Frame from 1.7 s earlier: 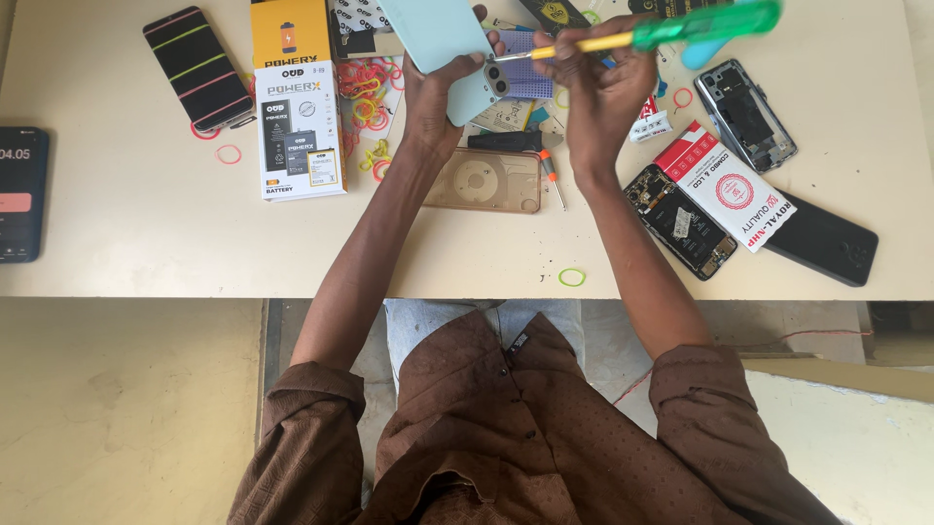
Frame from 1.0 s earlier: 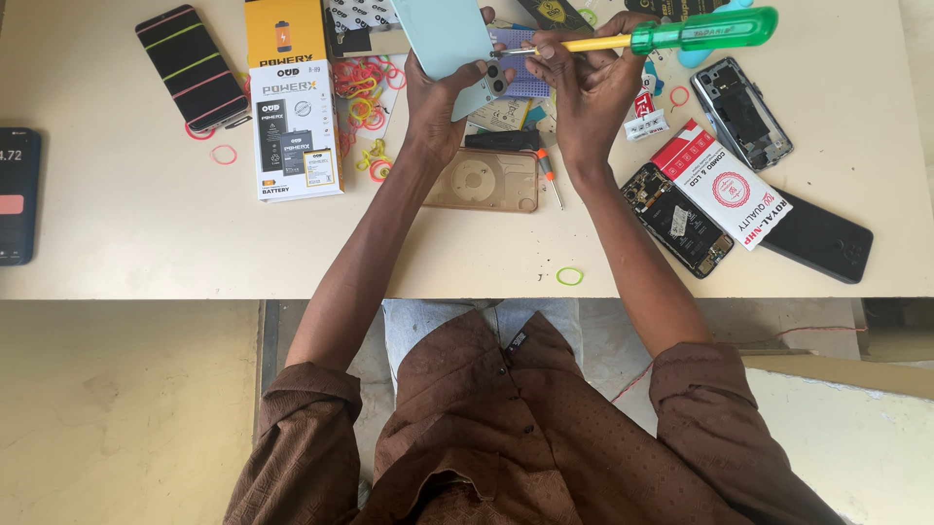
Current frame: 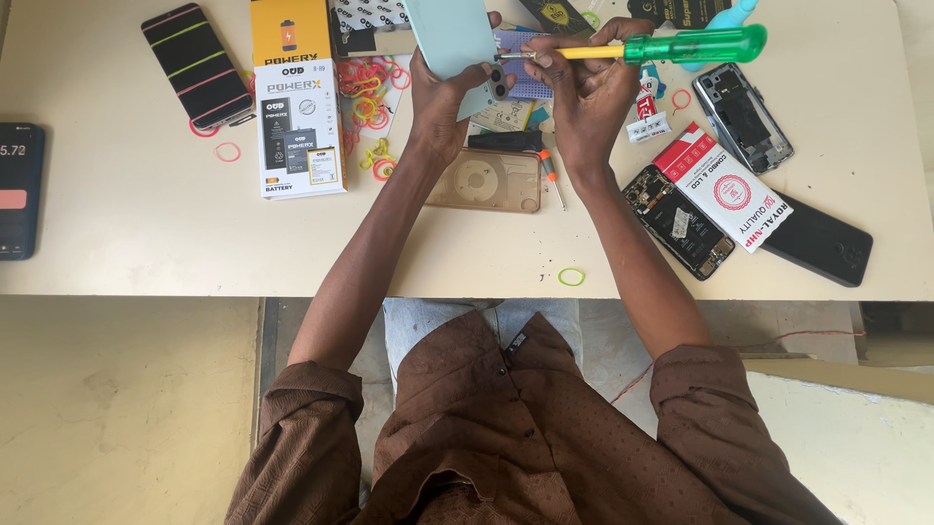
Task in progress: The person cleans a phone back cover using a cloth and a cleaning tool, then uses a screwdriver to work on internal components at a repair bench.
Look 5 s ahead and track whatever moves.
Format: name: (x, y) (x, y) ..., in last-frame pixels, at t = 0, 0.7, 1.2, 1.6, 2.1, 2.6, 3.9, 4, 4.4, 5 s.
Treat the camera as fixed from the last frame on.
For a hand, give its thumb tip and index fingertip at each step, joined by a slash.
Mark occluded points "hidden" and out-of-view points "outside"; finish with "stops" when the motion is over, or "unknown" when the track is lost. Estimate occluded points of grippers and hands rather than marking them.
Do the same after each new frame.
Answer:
light blue phone: (455, 38) (460, 41) (458, 37) (446, 33) (447, 38) (443, 38) (470, 26) (470, 27) (476, 27) (485, 28)
green and yellow screwdriver: (633, 50) (602, 57) (613, 24) (591, 55) (557, 24) stops
dark gray pry tool: (505, 141) (505, 141) (505, 141) (505, 141) (505, 141) (529, 78) (577, 60) (578, 61) (584, 58) (570, 80)
left hand: (491, 73)/(483, 23) (485, 82)/(484, 22) (496, 57)/(485, 18) (483, 49)/(479, 20) (478, 43)/(477, 26) (460, 44)/(467, 29) (513, 79)/(509, 21) (516, 78)/(511, 21) (520, 74)/(513, 21) (509, 78)/(496, 19)
right hand: (550, 48)/(590, 47) (538, 59)/(561, 38) (563, 37)/(563, 26) (598, 73)/(600, 70) (534, 150)/(532, 116) (555, 82)/(555, 80) (532, 55)/(548, 46) (532, 53)/(548, 45) (537, 51)/(554, 42) (529, 69)/(541, 65)

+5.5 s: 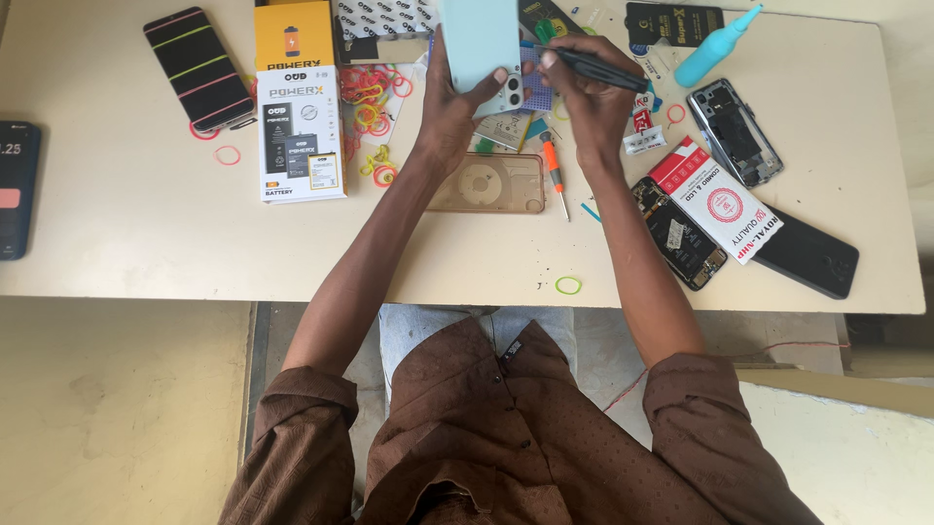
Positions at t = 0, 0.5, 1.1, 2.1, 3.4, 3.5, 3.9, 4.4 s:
light blue phone: (482, 39) (469, 49) (476, 51) (467, 59) stops
dark gray pry tool: (595, 69) (573, 85) (565, 91) (571, 82) (577, 71) (574, 77) (572, 79) (567, 87)
left hand: (505, 79)/(476, 26) (509, 85)/(470, 30) (507, 84)/(468, 33) (503, 84)/(461, 24) (494, 76)/(454, 29) (497, 79)/(461, 32) (504, 84)/(484, 38) (506, 88)/(485, 40)
right hand: (546, 60)/(551, 46) (531, 73)/(538, 57) (523, 77)/(528, 64) (528, 76)/(535, 58) (531, 64)/(542, 44) (529, 70)/(543, 46) (526, 72)/(537, 62) (520, 74)/(533, 62)

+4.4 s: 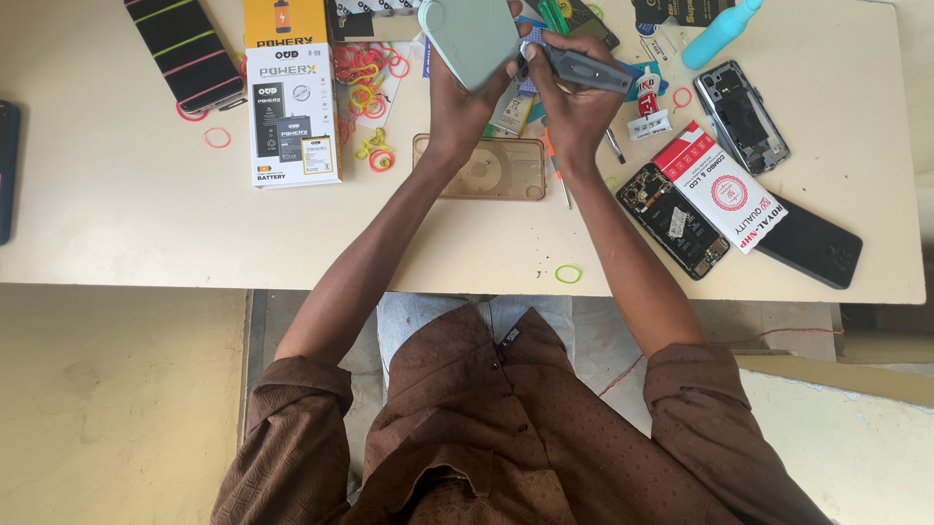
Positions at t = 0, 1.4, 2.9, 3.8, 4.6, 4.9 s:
dark gray pry tool: (581, 67) (584, 58) (591, 42) (548, 125) (581, 65) (578, 69)
left hand: (515, 67)/(495, 15) (510, 51)/(476, 16) (506, 54)/(474, 14) (510, 55)/(493, 17) (509, 52)/(471, 12) (512, 56)/(475, 15)
right hand: (531, 52)/(545, 39) (538, 51)/(550, 30) (539, 39)/(543, 25) (523, 71)/(517, 59) (527, 48)/(527, 36) (527, 45)/(527, 45)

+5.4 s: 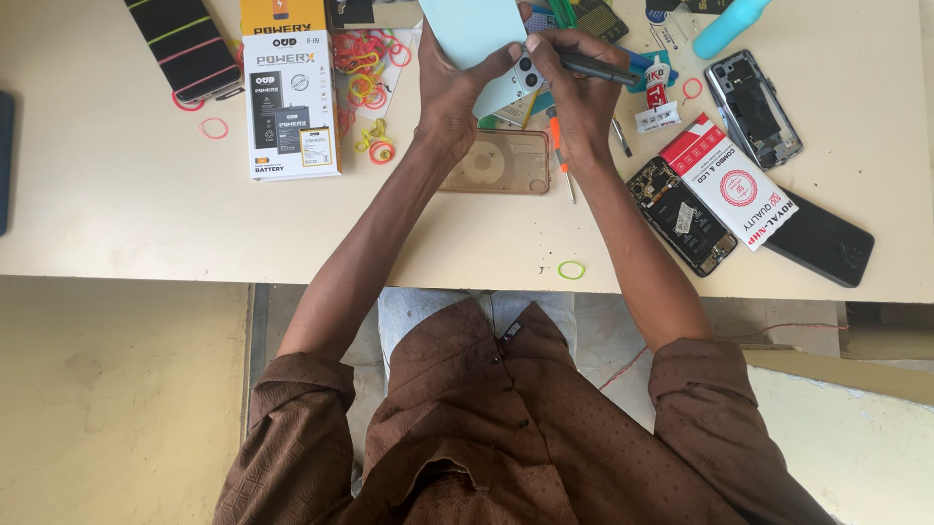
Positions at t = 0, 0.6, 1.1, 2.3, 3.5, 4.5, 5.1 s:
dark gray pry tool: (590, 64) (596, 57) (598, 64) (606, 67) (602, 49) (617, 57) (598, 63)
left hand: (517, 54)/(478, 10) (525, 56)/(484, 8) (526, 57)/(478, 1) (538, 67)/(492, 12) (519, 72)/(493, 30) (509, 66)/outside (524, 63)/(505, 25)
right hand: (536, 43)/(534, 45) (545, 44)/(543, 40) (540, 44)/(540, 41) (549, 34)/(548, 54) (550, 36)/(563, 19) (569, 32)/(576, 19) (550, 44)/(558, 34)

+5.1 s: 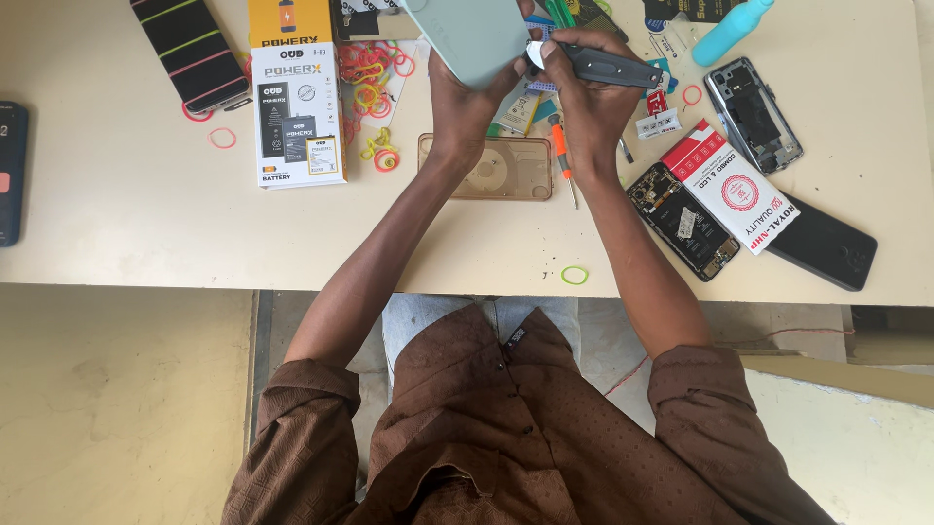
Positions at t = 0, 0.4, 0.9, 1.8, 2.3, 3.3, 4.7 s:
light blue phone: (473, 34) (472, 32) (484, 37) (445, 30) (448, 30) (486, 36) (461, 39)
dark gray pry tool: (597, 66) (596, 66) (588, 66) (592, 62) (594, 62) (602, 70) (568, 97)
left hand: (524, 66)/(505, 30) (524, 68)/(512, 29) (519, 65)/(522, 25) (501, 53)/(487, 16) (514, 59)/(491, 17) (527, 70)/outside (521, 69)/(492, 26)
right hand: (549, 47)/(557, 37) (547, 47)/(554, 39) (538, 55)/(545, 39) (543, 55)/(549, 30) (545, 56)/(552, 33) (554, 52)/(568, 34) (530, 68)/(542, 59)

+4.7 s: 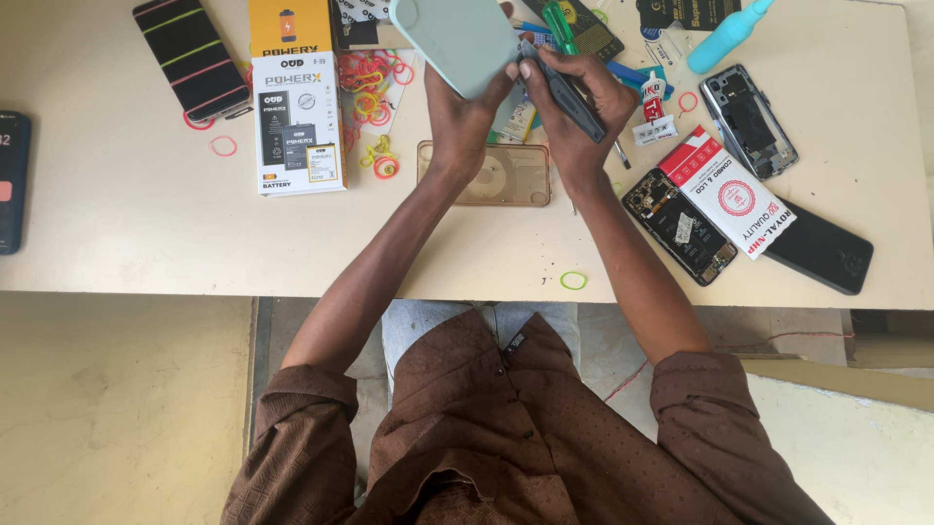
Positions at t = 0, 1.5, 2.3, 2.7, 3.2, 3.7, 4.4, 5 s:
light blue phone: (458, 38) (482, 29) (467, 37) (473, 37) (484, 10) outside (472, 4) (468, 11)
dark gray pry tool: (566, 95) (584, 78) (587, 82) (588, 85) (600, 91) (622, 56) (583, 81) (579, 80)
left hand: (519, 67)/(490, 24) (491, 37)/(475, 9) (524, 79)/(503, 19) (527, 82)/(503, 23) (523, 77)/(480, 0) (516, 66)/outside (517, 64)/outside (520, 66)/outside
right hand: (528, 66)/(539, 57) (538, 64)/(550, 40) (547, 60)/(558, 41) (544, 61)/(554, 41) (543, 74)/(547, 57) (556, 51)/(564, 31) (536, 59)/(549, 40) (536, 55)/(545, 36)

